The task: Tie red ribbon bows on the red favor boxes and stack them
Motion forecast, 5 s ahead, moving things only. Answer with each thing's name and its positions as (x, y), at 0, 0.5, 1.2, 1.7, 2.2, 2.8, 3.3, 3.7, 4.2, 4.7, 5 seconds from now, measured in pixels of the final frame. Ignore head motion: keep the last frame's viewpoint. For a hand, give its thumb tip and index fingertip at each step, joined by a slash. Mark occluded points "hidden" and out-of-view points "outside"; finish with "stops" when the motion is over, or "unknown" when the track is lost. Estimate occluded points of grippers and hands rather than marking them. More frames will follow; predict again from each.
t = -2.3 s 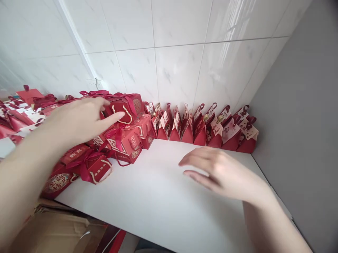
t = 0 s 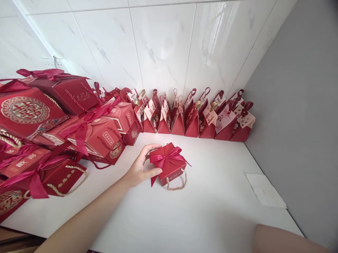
red favor box with ribbon bow and gold rope handles: (168, 164) (170, 169) (175, 163) (176, 164) (179, 169) (179, 177) (180, 179) (182, 179) (186, 175) (183, 180) (180, 181)
left hand: (160, 170)/(158, 147) (159, 171)/(162, 150) (163, 167)/(156, 167) (163, 173)/(151, 186) (160, 173)/(149, 186) (161, 187)/(158, 207) (162, 193)/(158, 216) (161, 198)/(162, 218) (163, 205)/(153, 219) (171, 191)/(171, 179) (163, 178)/(161, 184)

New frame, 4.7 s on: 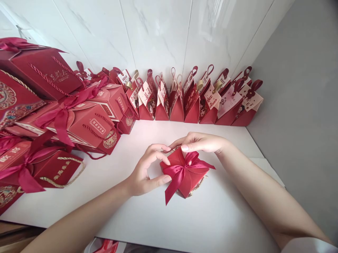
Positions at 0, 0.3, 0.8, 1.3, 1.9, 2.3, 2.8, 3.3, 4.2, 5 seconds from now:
red favor box with ribbon bow and gold rope handles: (185, 171) (180, 173) (166, 168) (166, 168) (165, 169) (162, 168) (162, 167) (160, 142) (156, 137) (160, 135)
left hand: (170, 179)/(169, 167) (161, 168)/(159, 173) (154, 157)/(145, 171) (153, 157)/(144, 172) (154, 157)/(145, 171) (149, 154)/(146, 167) (153, 163)/(155, 146) (155, 158)/(148, 128) (147, 142)/(151, 130) (147, 141)/(153, 130)
right hand: (181, 150)/(180, 163) (177, 156)/(184, 163) (187, 166)/(189, 171) (187, 183)/(191, 181) (194, 180)/(199, 180) (195, 183)/(184, 159) (171, 185)/(160, 135) (172, 166)/(169, 117) (167, 151)/(160, 134) (170, 145)/(163, 136)

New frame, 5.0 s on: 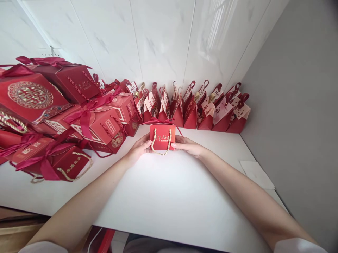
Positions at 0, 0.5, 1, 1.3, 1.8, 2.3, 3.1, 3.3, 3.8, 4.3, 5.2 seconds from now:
red favor box with ribbon bow and gold rope handles: (162, 136) (163, 137) (161, 134) (161, 134) (158, 133) (159, 134) (164, 132) (163, 133) (165, 132) (158, 137) (165, 129)
left hand: (151, 141)/(156, 132) (152, 142)/(157, 133) (144, 136)/(151, 133) (150, 145)/(153, 128) (149, 138)/(153, 130) (150, 141)/(152, 129) (148, 137)/(152, 130) (152, 143)/(153, 130) (151, 139)/(156, 135) (143, 133)/(156, 141) (148, 136)/(152, 134)
right hand: (171, 145)/(164, 138) (172, 145)/(165, 137) (173, 141)/(167, 127) (172, 145)/(172, 124) (172, 144)/(170, 126) (176, 139)/(171, 126) (175, 137)/(170, 128) (175, 137)/(169, 129) (178, 134)/(167, 141) (174, 132)/(163, 151) (177, 131)/(164, 134)

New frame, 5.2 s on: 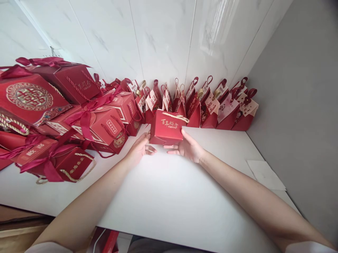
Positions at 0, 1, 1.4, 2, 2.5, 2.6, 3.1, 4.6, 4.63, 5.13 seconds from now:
red favor box with ribbon bow and gold rope handles: (167, 128) (155, 136) stops
left hand: (150, 135)/(154, 133) (144, 134)/(151, 134) stops
right hand: (180, 130)/(166, 133) (167, 147)/(166, 127) (166, 148)/(165, 128) (165, 150)/(166, 130) stops

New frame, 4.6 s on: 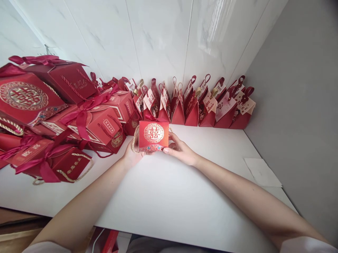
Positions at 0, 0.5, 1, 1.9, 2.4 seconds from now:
red favor box with ribbon bow and gold rope handles: (154, 136) (154, 136) (154, 148) (166, 140) (167, 141)
left hand: (142, 133)/(151, 135) (141, 134)/(149, 134) (142, 134)/(146, 137) (134, 129)/(131, 137) (140, 131)/(138, 128)
right hand: (163, 150)/(162, 132) (163, 152)/(164, 131) (187, 120)/(179, 128) (196, 122)/(197, 121) (198, 135)/(195, 135)

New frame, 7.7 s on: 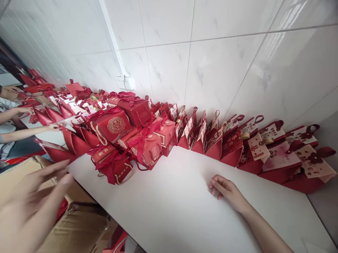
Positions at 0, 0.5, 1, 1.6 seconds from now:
red favor box with ribbon bow and gold medallion: (111, 126) hidden hidden (162, 163)

